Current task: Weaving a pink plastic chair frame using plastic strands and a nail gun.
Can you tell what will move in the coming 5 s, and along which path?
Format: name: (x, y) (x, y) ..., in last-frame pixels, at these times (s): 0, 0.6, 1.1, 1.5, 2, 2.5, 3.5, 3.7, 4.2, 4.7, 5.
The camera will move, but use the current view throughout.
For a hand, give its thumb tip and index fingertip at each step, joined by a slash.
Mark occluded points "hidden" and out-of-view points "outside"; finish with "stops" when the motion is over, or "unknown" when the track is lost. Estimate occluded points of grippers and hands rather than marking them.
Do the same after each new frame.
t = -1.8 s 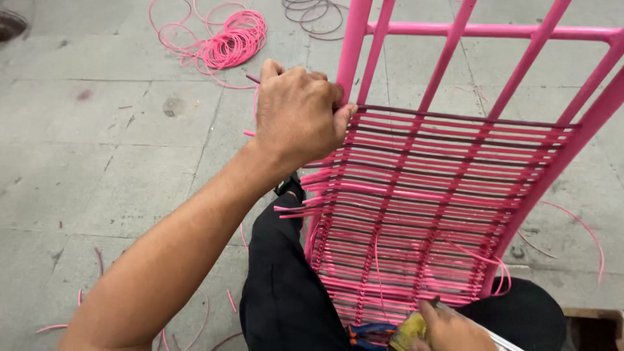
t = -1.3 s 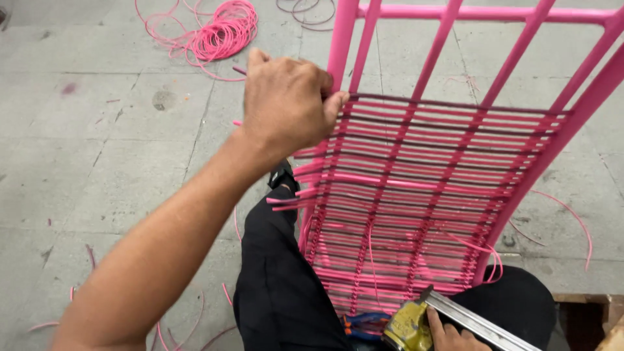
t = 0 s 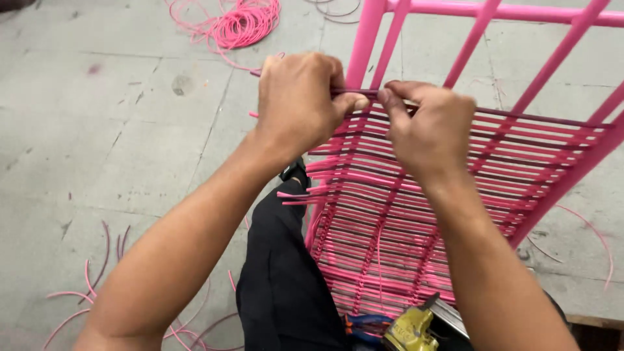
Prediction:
pink woven chair frame: (468, 161) (426, 174) (433, 177) (438, 179) (445, 167) (454, 163) (454, 163) (454, 163) (449, 171) (446, 172) (452, 173)
yellow nail gun: (419, 330) (419, 330) (419, 330) (419, 330) (437, 334) (434, 335) (429, 327) (431, 328) (431, 336) (440, 334) (446, 327)
long dark purple strand: (419, 99) (417, 104) (415, 103) (431, 93) (436, 97) (437, 99) (433, 97) (435, 94) (426, 104) (434, 103) (438, 103)
left hand: (367, 105)/(335, 100) (362, 98)/(343, 92) (370, 95)/(344, 96) (374, 89)/(351, 89) (373, 88)/(347, 89) (339, 94)/(309, 92) (263, 62)/(273, 58) (360, 80)/(332, 62) (367, 97)/(336, 93) (367, 98)/(341, 95) (368, 97)/(348, 94)
right hand: (384, 91)/(387, 84) (380, 93)/(386, 91) (383, 90)/(387, 88) (420, 102)/(423, 79) outside/(448, 308) outside/(438, 318) (453, 342)/(436, 316) (455, 343)/(438, 315) outside/(437, 320) outside/(453, 321) outside/(468, 320)

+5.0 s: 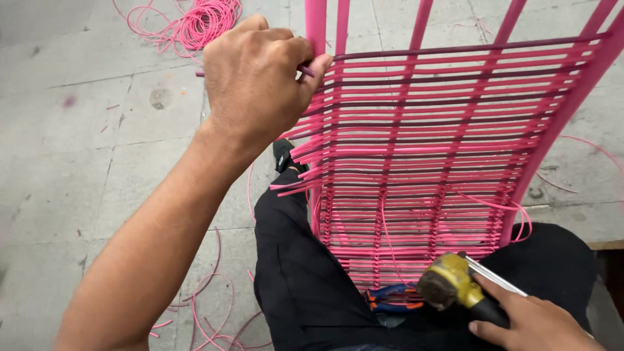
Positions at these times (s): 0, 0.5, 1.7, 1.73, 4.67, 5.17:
pink woven chair frame: (429, 127) (432, 124) (429, 105) (430, 103) (439, 128) (438, 100)
yellow nail gun: (458, 285) (431, 286) (378, 149) (378, 148) hidden hidden
long dark purple strand: (400, 53) (401, 54) (365, 66) (365, 65) (380, 65) (380, 65)
left hand: (324, 62)/(302, 63) (327, 64)/(300, 66) (307, 77)/(284, 81) (306, 76)/(284, 81) (372, 155)/(362, 107) (378, 95)/(376, 45)
right hand: (474, 330)/(480, 274) (457, 335)/(441, 284) (339, 196)/(347, 149) (339, 195)/(346, 149) unknown

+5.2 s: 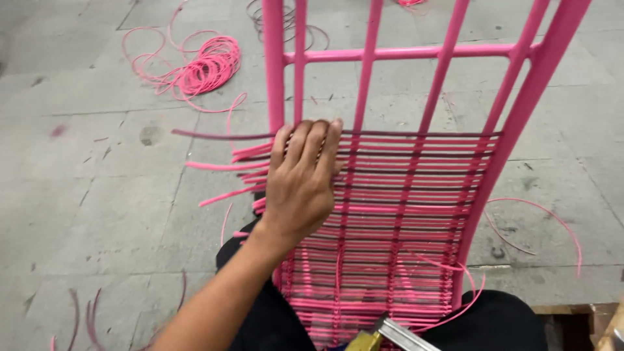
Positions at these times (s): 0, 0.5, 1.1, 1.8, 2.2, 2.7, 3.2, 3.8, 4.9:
left hand: (336, 161)/(334, 121) (350, 178)/(341, 145) (352, 226)/(351, 198) (328, 276)/(325, 245) (302, 280)/(310, 270) (318, 269)/(326, 262) (347, 160)/(344, 127) (347, 173)/(344, 135) (310, 281)/(314, 271)

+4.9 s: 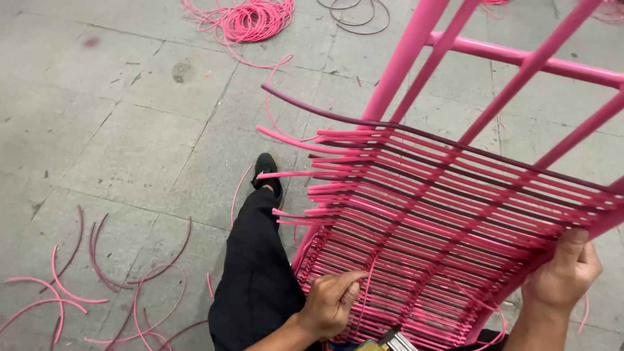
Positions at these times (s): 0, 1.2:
left hand: (360, 285)/(365, 275) (363, 292)/(371, 286)

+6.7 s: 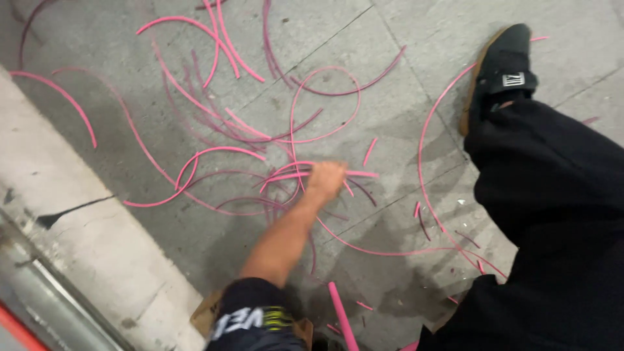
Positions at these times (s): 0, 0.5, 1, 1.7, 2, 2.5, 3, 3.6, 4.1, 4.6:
cut pink plastic strands: (322, 175) (298, 168) (307, 152) outside outside outside outside outside outside outside
left hand: (338, 174)/(339, 170) (313, 177)/(311, 175) (306, 173)/(302, 162) outside outside outside outside outside outside outside

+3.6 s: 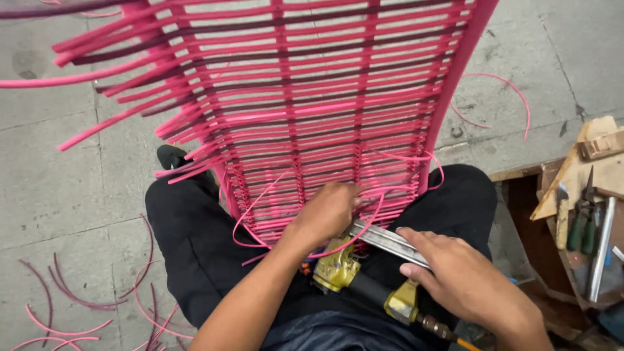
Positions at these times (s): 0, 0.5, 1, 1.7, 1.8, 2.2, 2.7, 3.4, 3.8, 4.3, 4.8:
pink woven chair frame: (327, 78) (327, 78) (318, 83) (310, 47) (310, 47) (310, 47) (310, 47) (310, 47) (310, 47) (310, 47) (304, 53)
cut pink plastic strands: (351, 200) (474, 218) (416, 181) (277, 93) (271, 96) (282, 94) (291, 75) (286, 69) (284, 59) (293, 35) (298, 25)
left hand: (357, 201)/(358, 201) (371, 268)/(397, 240) (169, 201)/(181, 213) (228, 105)/(240, 72) (257, 106)/(266, 90) (335, 116)/(337, 101) (351, 89)/(381, 52) (361, 94)/(390, 56) (436, 57)/(440, 46) (430, 18)/(426, 11) (424, 8)/(414, 11)
right hand: (401, 272)/(396, 226) (513, 183)/(478, 187) unknown

